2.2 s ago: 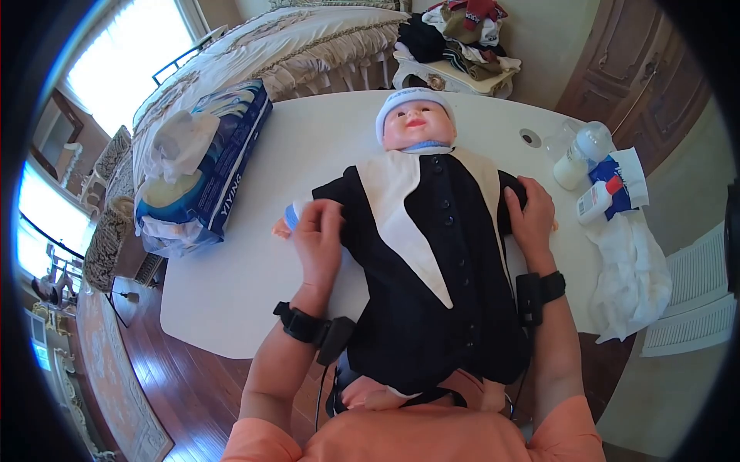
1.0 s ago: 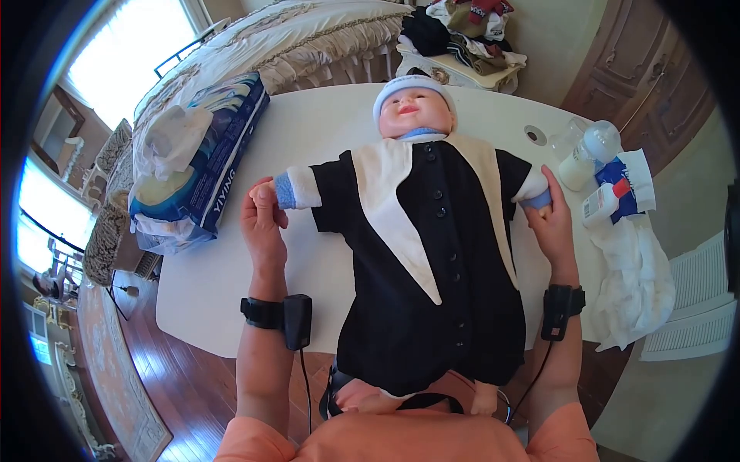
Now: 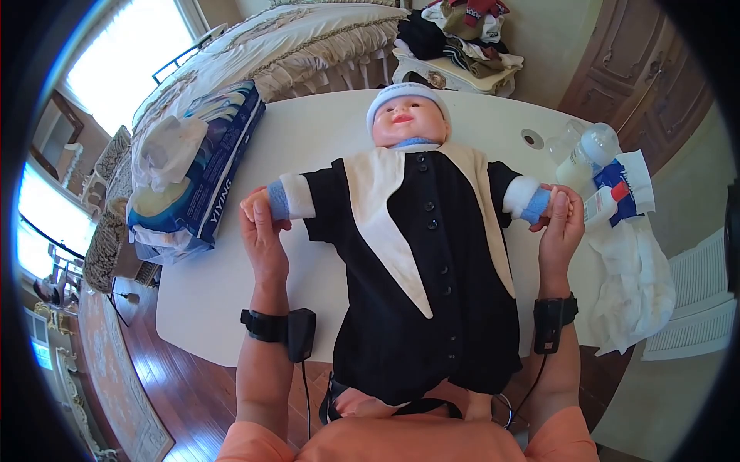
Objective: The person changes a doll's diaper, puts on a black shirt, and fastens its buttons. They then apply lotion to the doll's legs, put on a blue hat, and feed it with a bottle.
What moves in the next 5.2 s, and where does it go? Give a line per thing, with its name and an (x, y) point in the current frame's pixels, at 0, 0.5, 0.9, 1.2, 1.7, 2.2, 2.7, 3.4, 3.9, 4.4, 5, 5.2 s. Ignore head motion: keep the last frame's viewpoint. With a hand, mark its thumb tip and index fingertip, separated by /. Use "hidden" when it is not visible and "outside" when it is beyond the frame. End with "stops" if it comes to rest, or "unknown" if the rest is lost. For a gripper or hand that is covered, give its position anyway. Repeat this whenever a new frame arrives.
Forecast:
left hand: (244, 202)/(270, 191) (222, 212)/(262, 190) (229, 207)/(260, 195) (233, 206)/(257, 189) (233, 205)/(260, 191) (246, 199)/(261, 187) (245, 202)/(270, 197) (233, 203)/(268, 194) (251, 198)/(268, 200) stops
right hand: (564, 191)/(553, 188) (558, 192)/(551, 184) (569, 193)/(548, 192) (574, 194)/(545, 188) (561, 191)/(543, 186) (545, 193)/(530, 184) (539, 193)/(526, 185) (525, 196)/(527, 192) (535, 192)/(540, 191) (545, 190)/(553, 192) (538, 191)/(541, 193) (537, 191)/(538, 193)

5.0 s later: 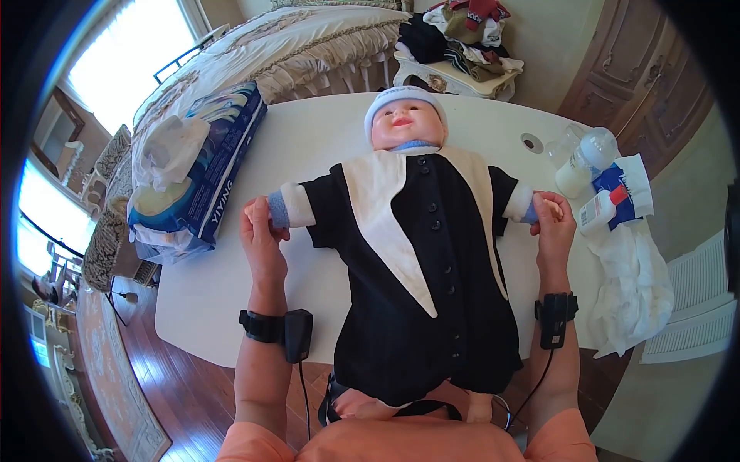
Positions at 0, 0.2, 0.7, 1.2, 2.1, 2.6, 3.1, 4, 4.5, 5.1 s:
baby doll in black outfit: (420, 247) (420, 247) (419, 248) (419, 247) (419, 247) (420, 247) (420, 247) (421, 244) (422, 243) (418, 224)
left hand: (256, 199)/(268, 205) (253, 199)/(270, 202) (249, 201)/(273, 202) (253, 200)/(272, 206) (252, 201)/(270, 203) (245, 204)/(273, 203) (272, 200)/(269, 193) (232, 209)/(272, 200) (241, 202)/(276, 189) (285, 208)/(297, 184)

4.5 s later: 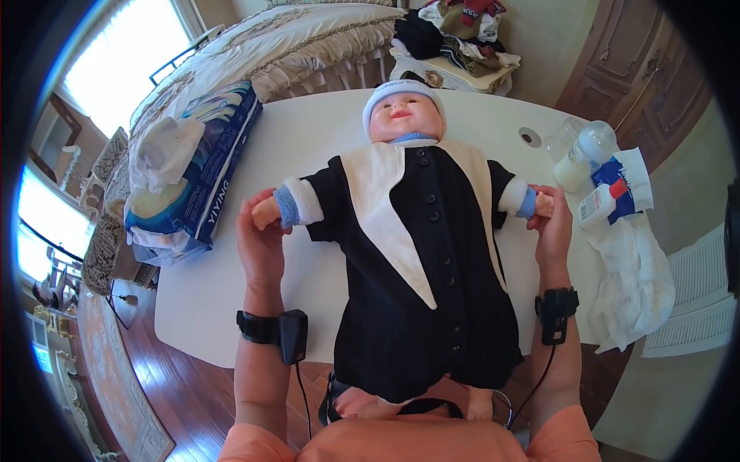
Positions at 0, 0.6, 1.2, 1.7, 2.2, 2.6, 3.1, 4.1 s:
baby doll in black outfit: (420, 239) (415, 220) (414, 213) stops
left hand: (236, 201)/(272, 188) (281, 206)/(292, 182) (288, 203)/(294, 187) (284, 205)/(293, 190) (289, 206)/(295, 196) (291, 206)/(295, 197) (294, 204)/(297, 196) (283, 201)/(301, 204)
right hand: (566, 189)/(536, 190) (530, 195)/(518, 191) stops

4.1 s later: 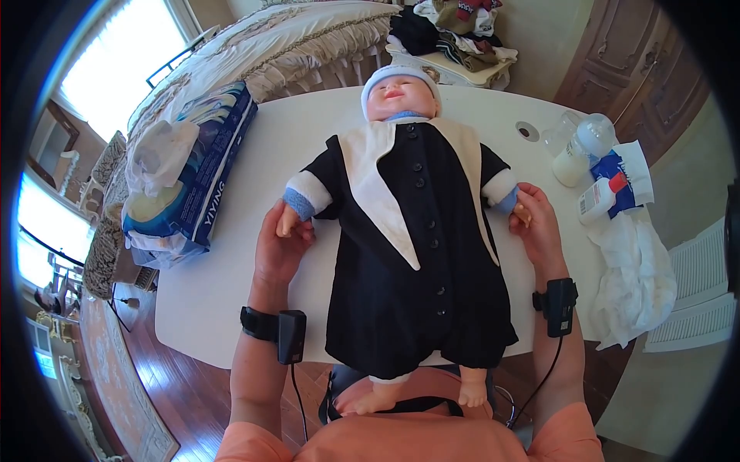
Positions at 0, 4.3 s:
left hand: (277, 201)/(295, 204) (285, 200)/(282, 195)

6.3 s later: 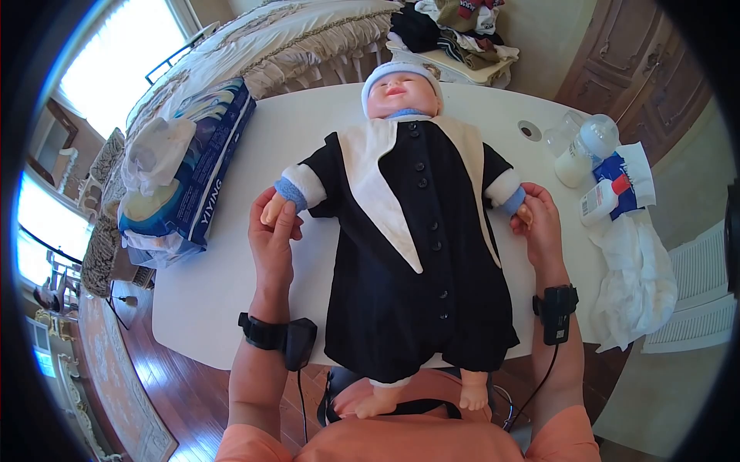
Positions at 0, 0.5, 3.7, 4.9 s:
left hand: (290, 202)/(280, 189) (288, 202)/(282, 191) (274, 198)/(283, 194) (278, 199)/(281, 193)

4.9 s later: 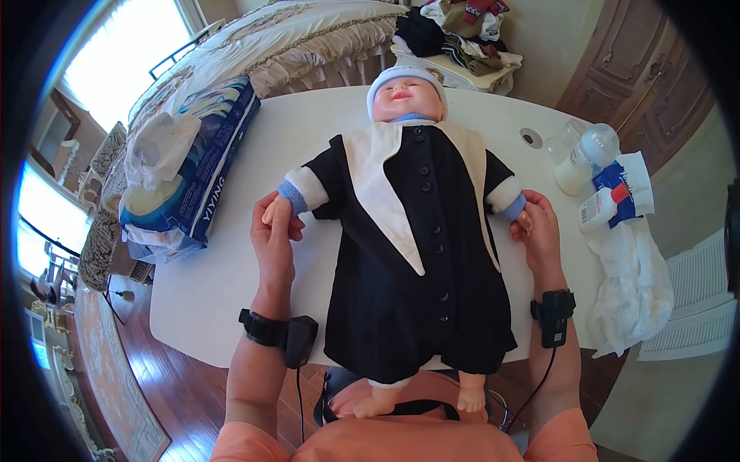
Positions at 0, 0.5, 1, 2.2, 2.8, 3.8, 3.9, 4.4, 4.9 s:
left hand: (282, 199)/(285, 193) (276, 202)/(281, 191) (267, 197)/(281, 188) (283, 199)/(286, 188) (264, 202)/(287, 200) (279, 198)/(283, 195) (280, 196)/(281, 188) (275, 198)/(274, 189) (270, 198)/(280, 191)
right hand: (528, 201)/(519, 194) (529, 201)/(520, 193) (531, 199)/(524, 190) (549, 193)/(545, 192) (531, 198)/(530, 198) (533, 193)/(526, 192) (536, 190)/(529, 185) (535, 192)/(533, 188) (531, 194)/(525, 195)

